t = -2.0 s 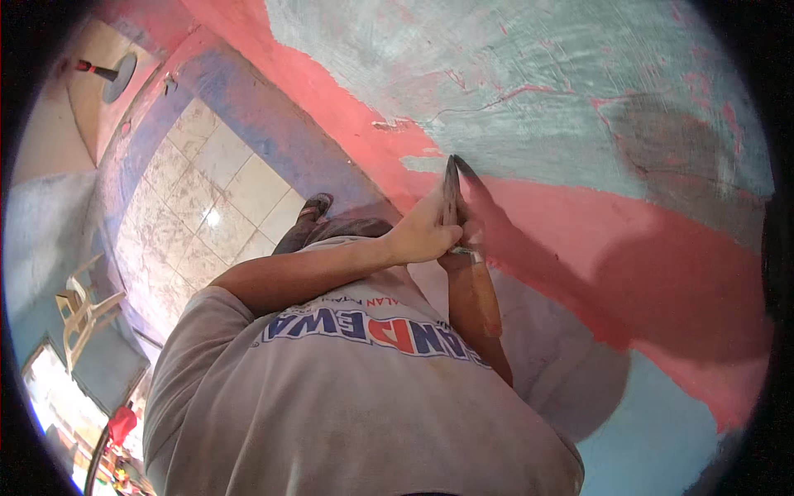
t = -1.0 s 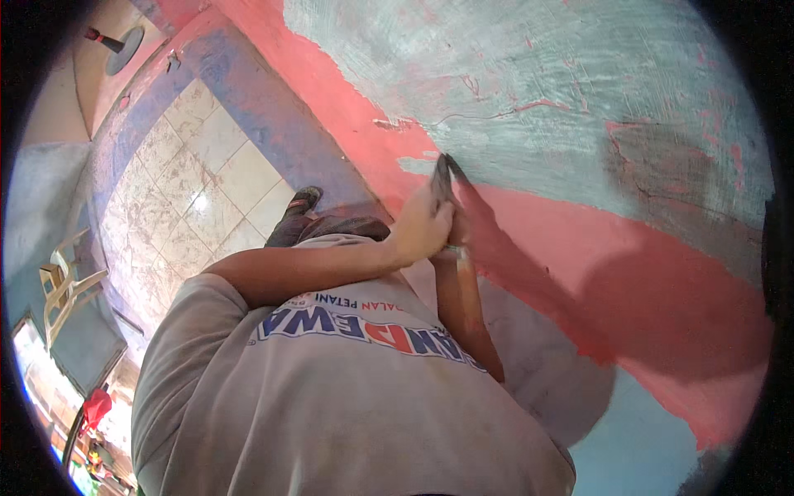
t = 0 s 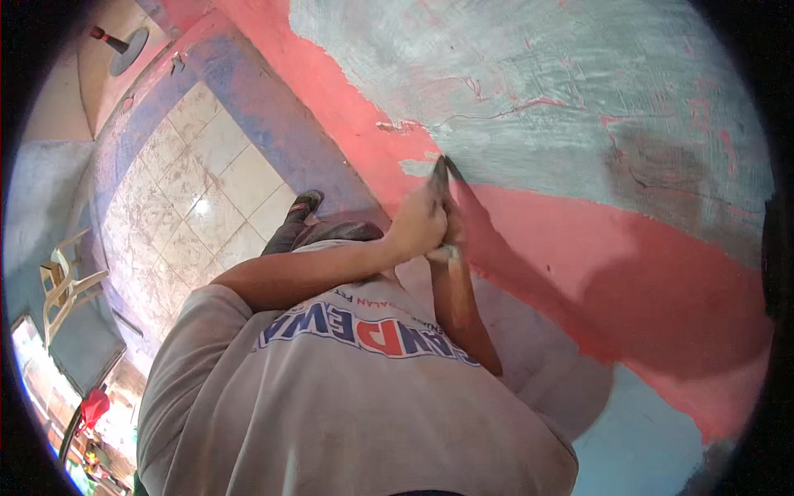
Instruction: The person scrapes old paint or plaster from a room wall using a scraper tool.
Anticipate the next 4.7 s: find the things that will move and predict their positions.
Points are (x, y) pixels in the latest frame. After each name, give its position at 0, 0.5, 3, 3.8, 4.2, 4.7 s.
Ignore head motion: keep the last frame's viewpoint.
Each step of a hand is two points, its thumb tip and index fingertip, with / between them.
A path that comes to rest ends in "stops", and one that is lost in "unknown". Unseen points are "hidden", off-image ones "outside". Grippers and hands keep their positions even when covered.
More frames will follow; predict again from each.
metal trowel with wooden handle: (442, 206) (426, 192) (416, 181) (426, 178) (424, 170) (420, 183)
left hand: (437, 197)/(441, 185) (430, 195)/(436, 185) (412, 178)/(419, 175) (414, 186)/(431, 171) (420, 165)/(428, 152) (417, 175)/(430, 161)
right hand: (444, 182)/(428, 167) (436, 183)/(424, 172) (424, 179)/(413, 170) (419, 184)/(421, 171) (432, 174)/(426, 167) (433, 172)/(428, 167)

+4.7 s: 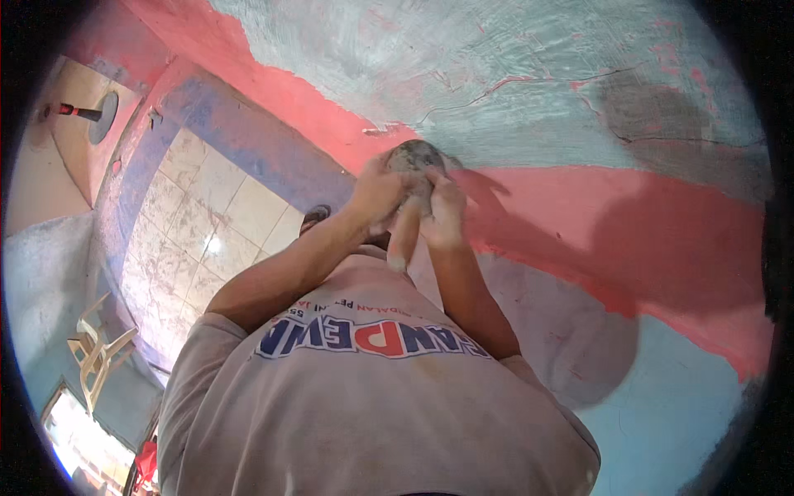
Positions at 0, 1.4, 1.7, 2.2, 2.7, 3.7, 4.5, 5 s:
metal trowel with wooden handle: (416, 184) (396, 180) (401, 175) (395, 183) (399, 178) (405, 174) (397, 179) (403, 207)
left hand: (410, 177)/(419, 160) (395, 172)/(401, 162) (403, 174)/(408, 160) (393, 182)/(397, 167) (402, 176)/(406, 162) (409, 177)/(411, 162) (393, 176)/(400, 164) (403, 195)/(411, 188)
right hand: (425, 169)/(419, 165) (405, 164)/(399, 163) (407, 169)/(404, 168) (404, 172)/(396, 166) (406, 170)/(401, 170) (409, 175)/(408, 163) (403, 165)/(397, 159) (430, 223)/(423, 217)

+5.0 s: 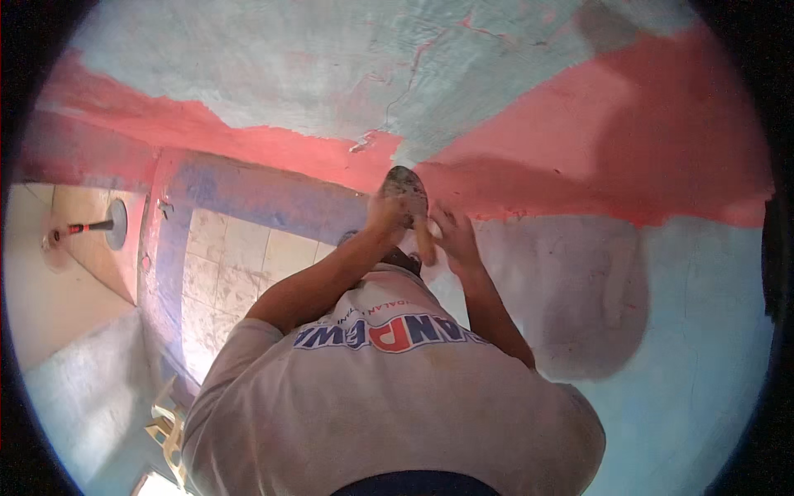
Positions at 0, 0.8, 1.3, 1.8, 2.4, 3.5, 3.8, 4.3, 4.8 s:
metal trowel with wooden handle: (411, 205) (413, 193) (395, 188) (394, 190) (405, 200) (389, 195) (369, 193) (387, 195) (398, 198)
left hand: (406, 194)/(412, 185) (424, 193)/(429, 192) (394, 177)/(406, 186) (395, 186)/(401, 188) (409, 193)/(408, 189) (398, 198)/(395, 197) (373, 193)/(367, 192) (388, 188)/(387, 190) (408, 195)/(414, 204)
right hand: (438, 210)/(431, 207) (441, 218)/(440, 200) (415, 212)/(415, 202) (413, 218)/(413, 214) (401, 224)/(410, 225) (389, 214)/(395, 215) (366, 208)/(372, 211) (392, 216)/(398, 220) (403, 217)/(408, 215)

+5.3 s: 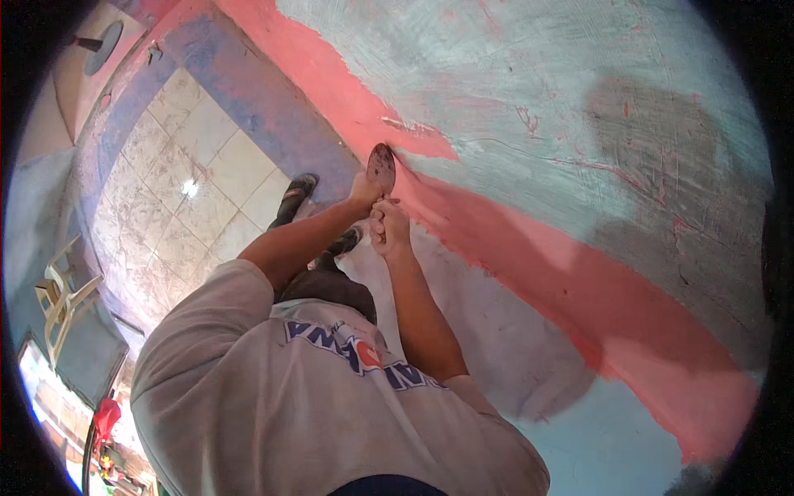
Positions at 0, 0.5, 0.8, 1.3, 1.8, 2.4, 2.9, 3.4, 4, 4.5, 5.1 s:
metal trowel with wooden handle: (382, 181) (398, 198) (395, 194) (411, 203) (407, 189) (414, 201) (421, 195) (430, 220) (405, 210) (419, 211) (399, 190)
left hand: (392, 205)/(391, 199) (401, 203)/(406, 201) (403, 205)/(405, 201) (420, 210)/(419, 215) (414, 194)/(414, 194) (420, 199)/(419, 199) (425, 204)/(424, 207) (435, 228)/(437, 226) (411, 215)/(412, 213) (428, 213)/(428, 219) (402, 190)/(400, 192)
right hand: (377, 210)/(383, 213) (395, 223)/(399, 227) (394, 225)/(398, 226) (407, 243)/(412, 247) (413, 205)/(418, 208) (420, 230)/(427, 242) (430, 216)/(431, 218) (442, 265)/(442, 259) (396, 250)/(398, 252) (443, 244)/(432, 239) (404, 223)/(408, 224)

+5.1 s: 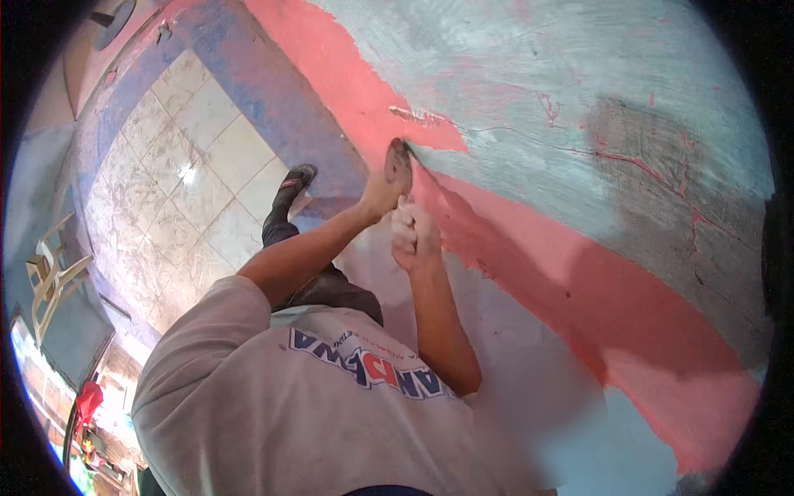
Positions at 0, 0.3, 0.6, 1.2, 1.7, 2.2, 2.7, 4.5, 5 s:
metal trowel with wooden handle: (401, 179) (401, 184) (392, 177) (392, 176) (401, 182) (383, 168) (391, 174) (400, 182) (382, 165)
left hand: (403, 180)/(401, 182) (412, 175)/(409, 184) (395, 183)/(394, 179) (394, 179)/(394, 177) (406, 178)/(408, 173) (386, 157)/(383, 142) (395, 172)/(394, 157) (397, 174)/(398, 143) (389, 167)/(386, 141)
right hand: (405, 213)/(408, 214) (411, 210)/(411, 207) (396, 207)/(398, 201) (393, 204)/(401, 208) (405, 217)/(408, 223) (390, 196)/(396, 199) (395, 201)/(400, 199) (394, 213)/(399, 209) (391, 194)/(394, 191)

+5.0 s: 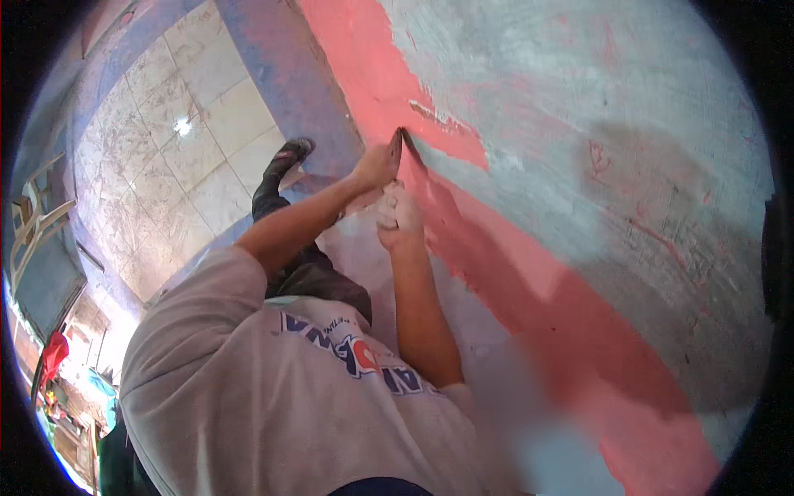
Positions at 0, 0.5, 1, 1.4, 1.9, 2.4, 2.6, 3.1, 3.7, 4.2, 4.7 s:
metal trowel with wooden handle: (395, 162) (414, 186) (403, 176) (404, 181) (424, 207) (415, 191) (415, 192) (427, 210) (413, 185) (409, 184) (408, 189)
left hand: (399, 164)/(403, 138) (416, 172)/(416, 144) (406, 170)/(403, 159) (412, 183)/(412, 172) (424, 202)/(424, 168) (421, 184)/(424, 158) (418, 181)/(419, 156) (426, 204)/(429, 174) (416, 182)/(413, 181) (412, 184)/(412, 164) (415, 186)/(414, 158)
right hand: (399, 195)/(402, 193) (401, 217)/(406, 218) (394, 208)/(397, 209) (400, 224)/(404, 224) (422, 252)/(420, 250) (416, 225)/(415, 221) (416, 233)/(415, 227) (424, 251)/(421, 249) (412, 225)/(415, 224) (405, 225)/(406, 227) (403, 223)/(405, 224)

